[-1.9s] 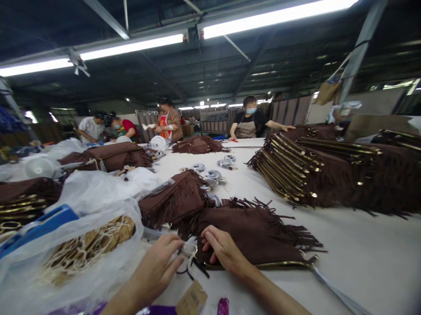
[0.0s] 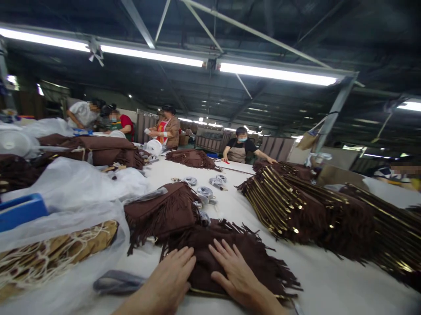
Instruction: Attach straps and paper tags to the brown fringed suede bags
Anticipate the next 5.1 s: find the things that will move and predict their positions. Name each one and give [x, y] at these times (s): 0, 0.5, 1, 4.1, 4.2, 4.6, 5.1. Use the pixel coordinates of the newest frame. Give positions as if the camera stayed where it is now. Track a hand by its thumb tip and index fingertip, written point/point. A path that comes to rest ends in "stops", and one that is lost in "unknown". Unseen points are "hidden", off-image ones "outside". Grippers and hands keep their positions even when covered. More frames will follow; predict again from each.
brown fringed suede bag: [224, 261] [218, 258] [208, 257] [212, 250] [235, 262] [233, 257] [241, 269]
left hand: [183, 287]/[199, 262] [213, 294]/[211, 259] [192, 293]/[197, 284] [169, 302]/[171, 292] [195, 303]/[199, 299] [223, 285]/[225, 282] [223, 242]/[220, 252]
right hand: [212, 273]/[211, 246] [211, 275]/[208, 251] [218, 239]/[224, 250] unknown

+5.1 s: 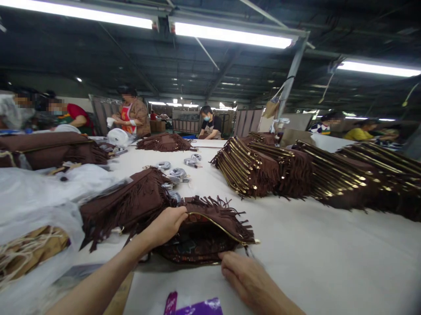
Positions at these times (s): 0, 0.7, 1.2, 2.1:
brown fringed suede bag: [204, 233] [193, 234] stops
right hand: [226, 270]/[223, 279] [192, 247]/[189, 253] [185, 243]/[183, 253] [172, 241]/[176, 241]

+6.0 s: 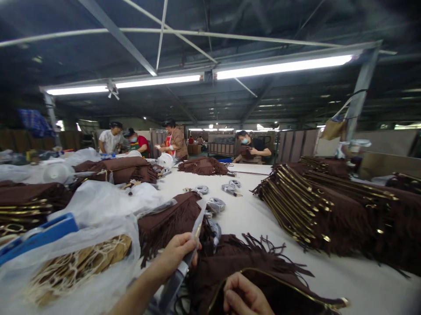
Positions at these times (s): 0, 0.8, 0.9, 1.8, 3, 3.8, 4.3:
brown fringed suede bag: [253, 278] [263, 294] [264, 296] [260, 296] [259, 298] [262, 298] [263, 297]
coiled plastic-wrapped strap with gold clasps: [175, 280] [185, 292] [186, 297] [192, 276] [191, 278] [188, 282] [193, 283]
left hand: [199, 237]/[198, 246] [186, 235]/[190, 247] [185, 238]/[191, 252] [194, 289]/[203, 297] [205, 289]/[208, 302] [193, 258]/[191, 265] [202, 273]/[197, 284]
right hand: [224, 287]/[226, 296] [215, 292]/[218, 289] [216, 291]/[216, 274] [220, 278]/[220, 290] [201, 290]/[210, 289] outside [231, 309]/outside

